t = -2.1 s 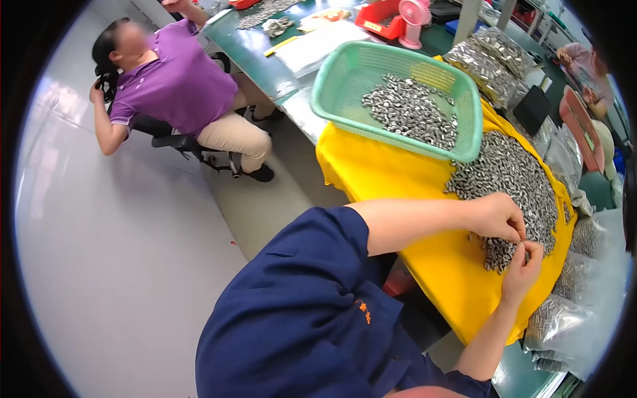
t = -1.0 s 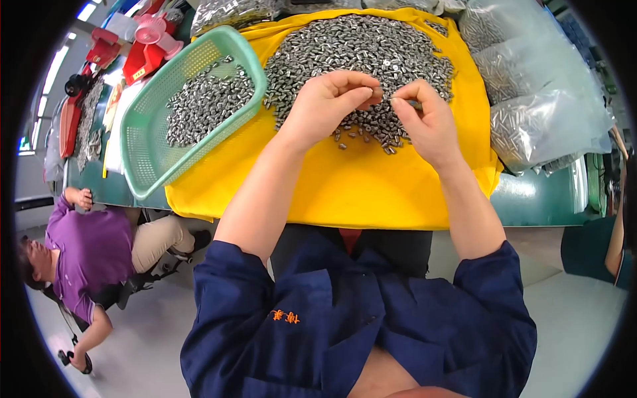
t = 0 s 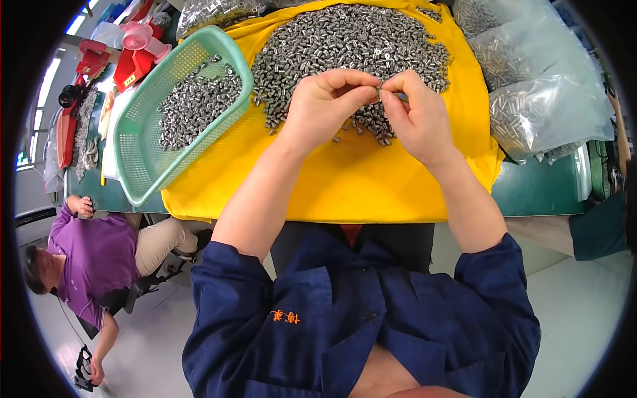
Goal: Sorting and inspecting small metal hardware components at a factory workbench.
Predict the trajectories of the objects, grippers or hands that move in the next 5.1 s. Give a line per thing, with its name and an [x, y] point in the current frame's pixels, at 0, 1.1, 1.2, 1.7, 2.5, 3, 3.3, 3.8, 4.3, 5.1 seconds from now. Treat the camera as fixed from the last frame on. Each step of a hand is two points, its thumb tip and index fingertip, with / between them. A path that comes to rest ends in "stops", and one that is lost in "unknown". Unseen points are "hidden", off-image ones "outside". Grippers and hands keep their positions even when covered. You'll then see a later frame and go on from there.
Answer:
small metal gauge tool: [397, 95] [408, 92] [405, 88] [403, 84] [400, 93] [401, 94] [405, 92] [411, 88] [401, 91] [407, 85]
left hand: [371, 91]/[374, 82] [331, 144]/[332, 144] [336, 141]/[334, 140] [375, 84]/[378, 78] [375, 92]/[376, 87] [377, 96]/[380, 88] [371, 90]/[372, 82] [372, 84]/[375, 75] [373, 90]/[376, 83] [350, 77]/[350, 70]
right hand: [385, 94]/[389, 94] [395, 89]/[398, 89] [393, 86]/[396, 85] [393, 83]/[394, 84] [390, 92]/[394, 88] [391, 94]/[395, 92] [387, 90]/[391, 87] [395, 87]/[398, 80] [391, 92]/[393, 87] [396, 84]/[399, 82]

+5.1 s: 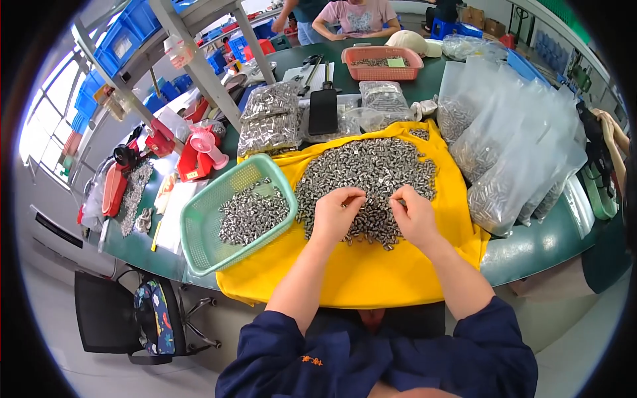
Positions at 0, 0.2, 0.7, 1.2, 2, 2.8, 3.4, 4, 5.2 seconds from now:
small metal gauge tool: [400, 201] [396, 200] hidden hidden hidden [379, 211] [381, 209] [376, 212] [404, 198]
small silver metal sleeve: hidden [375, 200] [376, 210] [366, 212] [364, 212] [366, 208] [367, 208] [363, 209] hidden
left hand: [361, 200]/[361, 195] [373, 204]/[373, 197] [371, 217]/[374, 210] [356, 215]/[360, 207] [354, 217]/[357, 209] [357, 209]/[360, 204] [359, 209]/[362, 204] [356, 212]/[358, 205] [359, 194]/[359, 188]
right hand: [392, 202]/[395, 199] [388, 202]/[391, 199] [382, 213]/[382, 212] [377, 214]/[378, 212] [370, 216]/[376, 215] [374, 212]/[378, 210] [376, 211]/[379, 209] [371, 213]/[375, 211] [394, 198]/[395, 197]

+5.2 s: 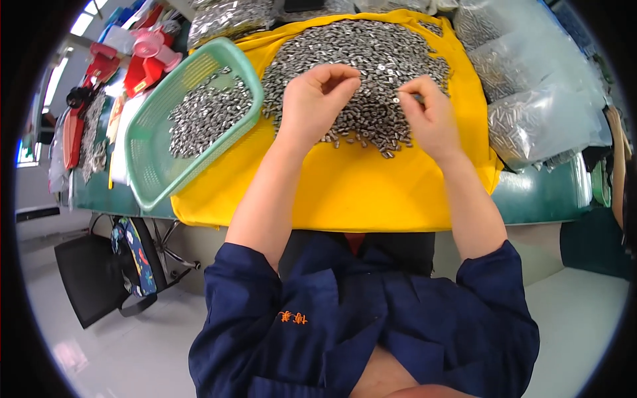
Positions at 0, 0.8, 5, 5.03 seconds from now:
small metal gauge tool: [416, 97] [414, 97] [455, 134] [453, 135]
left hand: [355, 82]/[355, 76] [242, 109]/[241, 91] [316, 98]/[315, 89] [330, 101]/[330, 93]
right hand: [402, 94]/[404, 93] [401, 96]/[403, 94] [447, 132]/[443, 136] [447, 135]/[443, 139]

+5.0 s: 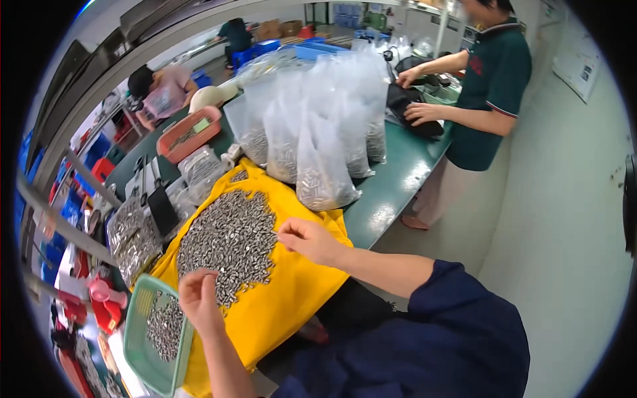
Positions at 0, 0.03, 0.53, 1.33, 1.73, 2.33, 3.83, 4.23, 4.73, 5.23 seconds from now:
small metal gauge tool: [287, 234] [289, 234] [294, 239] [247, 242] [251, 242] [249, 247] stops
left hand: [208, 277]/[203, 274] [216, 274]/[212, 270] [237, 256]/[236, 252] [240, 255]/[241, 248] [241, 255]/[240, 248] [242, 257]/[239, 251] [231, 256]/[231, 250] [233, 258]/[233, 251] stops
right hand: [280, 238]/[282, 241] [284, 238]/[286, 241] [284, 242]/[286, 244] [243, 248]/[243, 247] stops

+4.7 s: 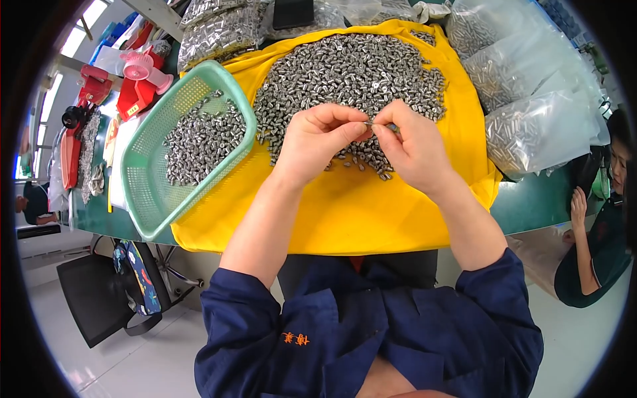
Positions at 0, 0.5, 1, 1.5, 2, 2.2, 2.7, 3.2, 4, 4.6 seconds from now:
small metal gauge tool: [388, 126] [388, 124] [387, 128] [411, 102] [409, 106] [405, 110] [393, 121] hidden hidden [392, 123]
small silver metal sleeve: hidden hidden hidden hidden hidden hidden [362, 121] [352, 133] hidden hidden
left hand: [358, 125]/[363, 116] [361, 123]/[364, 113] [360, 126]/[363, 118] [213, 132]/[208, 114] [347, 173]/[345, 168] [351, 162]/[351, 158] [363, 127]/[360, 116] [345, 137]/[348, 126] [350, 123]/[352, 115] [356, 123]/[365, 111]
right hand: [381, 128]/[382, 126] [380, 125]/[382, 124] [379, 129]/[382, 126] [395, 100]/[399, 100] [395, 104]/[398, 102] unknown

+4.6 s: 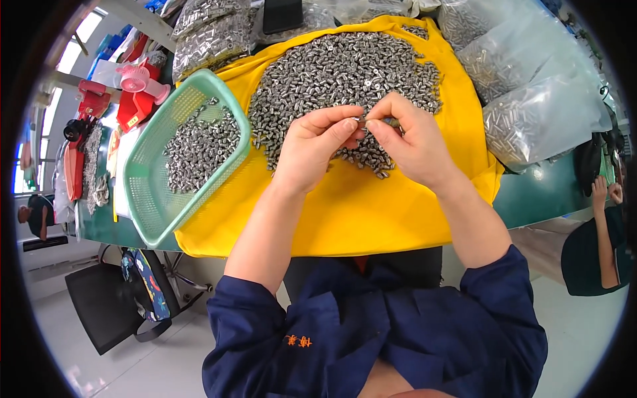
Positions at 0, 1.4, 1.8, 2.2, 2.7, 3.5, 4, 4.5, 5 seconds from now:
small metal gauge tool: [385, 120] [398, 103] [398, 105] [390, 119] [386, 121] [386, 115] [384, 119] [384, 122] [381, 123]
left hand: [349, 122]/[358, 109] [323, 171]/[320, 166] [318, 173]/[318, 168] [355, 121]/[359, 113] [355, 127]/[361, 120] [338, 120]/[341, 113] [341, 116]/[347, 108] [349, 121]/[355, 114] [352, 124]/[354, 119]
right hand: [373, 124]/[377, 122] [382, 104]/[385, 103] [382, 105]/[386, 103] [375, 123]/[375, 122] [374, 126]/[375, 125] [376, 120]/[380, 117] [369, 121]/[371, 120] [374, 124]/[375, 122] [371, 127]/[373, 124]

